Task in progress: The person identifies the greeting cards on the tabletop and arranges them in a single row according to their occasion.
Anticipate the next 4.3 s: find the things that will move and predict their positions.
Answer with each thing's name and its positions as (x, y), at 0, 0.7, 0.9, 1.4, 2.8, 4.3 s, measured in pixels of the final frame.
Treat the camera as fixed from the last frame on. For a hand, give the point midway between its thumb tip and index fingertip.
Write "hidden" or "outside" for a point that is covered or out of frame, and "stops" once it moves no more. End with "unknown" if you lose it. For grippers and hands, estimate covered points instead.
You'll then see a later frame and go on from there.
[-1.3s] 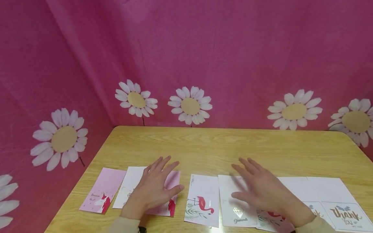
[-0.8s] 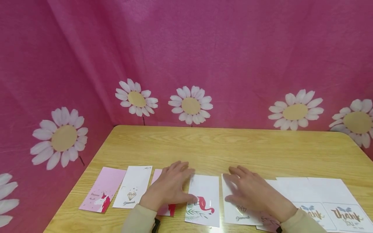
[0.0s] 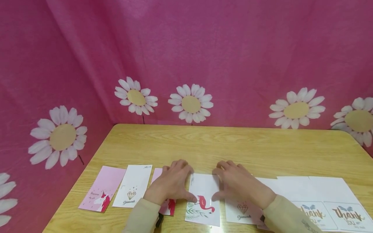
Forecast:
white flamingo card: (203, 199) (204, 197) (205, 194) (205, 193) (195, 165) (152, 144)
left hand: (198, 182) (196, 180) (194, 179) (198, 177) (183, 155) (148, 143)
right hand: (213, 182) (213, 181) (214, 179) (215, 180) (210, 160) (165, 150)

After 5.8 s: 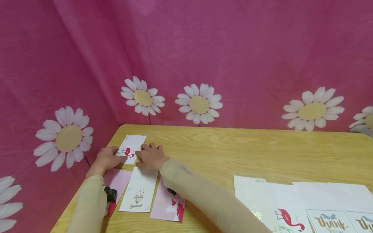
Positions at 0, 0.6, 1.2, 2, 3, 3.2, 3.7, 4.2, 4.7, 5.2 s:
left hand: (126, 151) (124, 150) (151, 139) (176, 147) (227, 164) (239, 167) (268, 178) (276, 186) (268, 188) (271, 183)
right hand: (140, 156) (149, 149) (176, 144) (211, 151) (258, 162) (267, 168) (283, 181) (286, 193) (288, 194) (290, 194)

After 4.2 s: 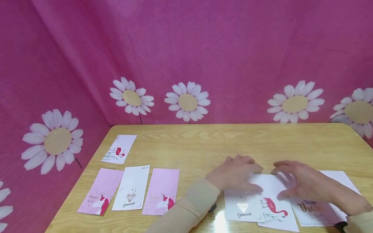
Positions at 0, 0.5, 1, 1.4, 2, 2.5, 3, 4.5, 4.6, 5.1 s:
white flamingo card: (273, 201) (271, 200) (273, 199) (274, 199) (277, 199) (278, 197) (270, 183) (222, 160) (218, 159) (202, 154)
left hand: (262, 177) (254, 179) (257, 174) (265, 175) (268, 175) (268, 174) (256, 162) (212, 148) (209, 147) (194, 143)
right hand: (270, 183) (273, 184) (274, 184) (274, 184) (274, 184) (276, 181) (274, 168) (236, 146) (233, 146) (218, 143)

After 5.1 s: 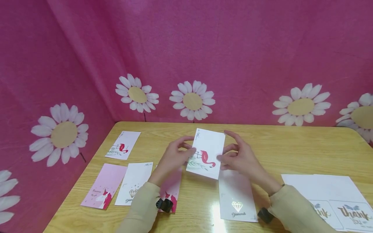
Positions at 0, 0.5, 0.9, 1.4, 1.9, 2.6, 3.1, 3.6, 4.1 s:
white flamingo card: (206, 153) (191, 150) (181, 148) (167, 145) (156, 144) (149, 143) (146, 143) stops
left hand: (197, 142) (184, 139) (174, 140) (162, 138) (153, 139) (137, 139) (136, 142) stops
right hand: (222, 143) (207, 144) (194, 146) (179, 144) (168, 143) (160, 140) (157, 141) stops

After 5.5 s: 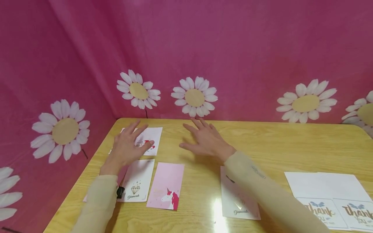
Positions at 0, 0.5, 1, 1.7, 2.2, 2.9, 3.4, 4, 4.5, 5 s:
left hand: (154, 133) (163, 139) (174, 142) (195, 147) (213, 151) (246, 160) (268, 169) (282, 175) (283, 176) (280, 173)
right hand: (184, 133) (198, 137) (216, 144) (241, 147) (266, 153) (303, 166) (316, 176) (307, 180) stops

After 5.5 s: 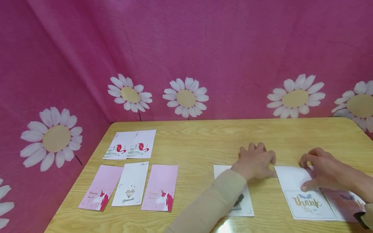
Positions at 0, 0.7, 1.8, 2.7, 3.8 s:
white thank-you card: (302, 190) (300, 189) (297, 186) (278, 172) (247, 160)
left hand: (274, 168) (281, 165) (279, 166) (258, 154) (233, 146)
right hand: (298, 175) (294, 174) (297, 170) (285, 155) (260, 146)

